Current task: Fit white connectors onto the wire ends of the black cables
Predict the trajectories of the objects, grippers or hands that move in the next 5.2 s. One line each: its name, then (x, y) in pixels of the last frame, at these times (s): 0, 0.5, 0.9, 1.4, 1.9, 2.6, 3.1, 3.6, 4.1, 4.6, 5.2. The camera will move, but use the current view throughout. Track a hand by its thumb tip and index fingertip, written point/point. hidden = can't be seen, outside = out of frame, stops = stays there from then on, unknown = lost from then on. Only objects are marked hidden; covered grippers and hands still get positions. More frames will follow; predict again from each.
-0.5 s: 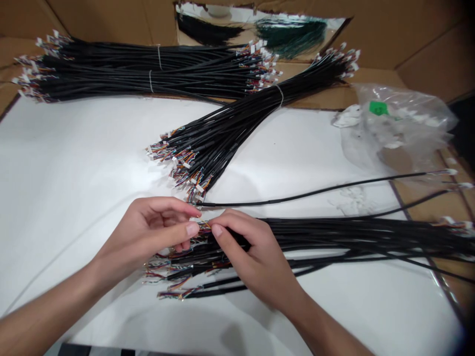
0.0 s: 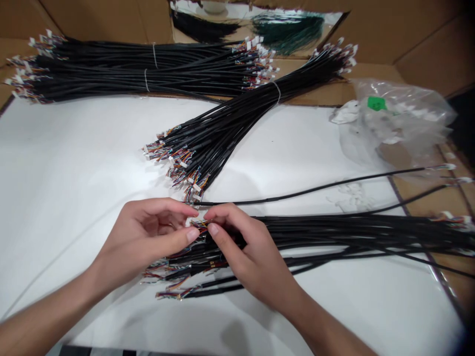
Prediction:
small white connector: (190, 222) (190, 222) (190, 221) (190, 222) (191, 225) (190, 223) hidden hidden hidden hidden (191, 248)
left hand: (201, 227)/(199, 216) (200, 227)/(200, 216) (198, 223)/(199, 216) (200, 227)/(200, 218) (203, 242)/(200, 221) (203, 232)/(200, 219) (183, 220)/(190, 220) (194, 244)/(204, 248) (192, 243)/(201, 249) (195, 237)/(199, 247) (187, 247)/(213, 246)
right hand: (212, 226)/(204, 223) (213, 228)/(199, 233) (215, 230)/(203, 242) (215, 236)/(204, 232) (202, 241)/(195, 243) (205, 239)/(198, 243) (205, 237)/(200, 241) (209, 240)/(197, 240) (204, 243)/(196, 243) (204, 234)/(200, 243) (207, 230)/(205, 244)

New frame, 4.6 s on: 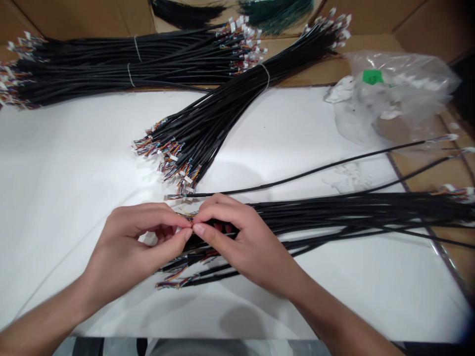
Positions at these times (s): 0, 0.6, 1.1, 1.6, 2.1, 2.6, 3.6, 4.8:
small white connector: hidden (180, 237) (193, 231) (192, 217) (193, 220) (192, 224) (191, 217) (195, 224)
black cable with colored wire ends: (323, 198) (323, 199) (326, 198) (322, 194) (319, 195) (322, 196) (321, 193) (313, 197)
left hand: (187, 228)/(192, 237) (177, 237)/(199, 233) (187, 236)/(206, 226) (196, 217)/(196, 210) (194, 226)/(200, 211) (193, 221)/(198, 222) (194, 224)/(200, 209) (197, 228)/(208, 214)

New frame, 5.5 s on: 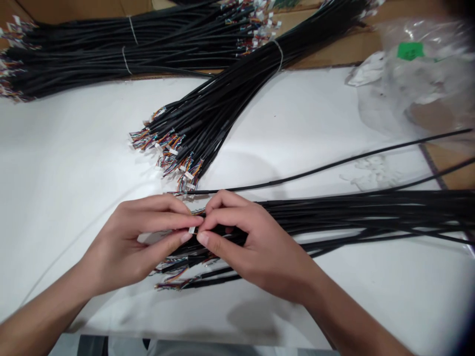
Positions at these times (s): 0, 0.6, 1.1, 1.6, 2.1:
left hand: (195, 236)/(211, 223) (186, 231)/(211, 226) (189, 233)/(205, 225) (190, 234)/(203, 230) (191, 234)/(204, 232)

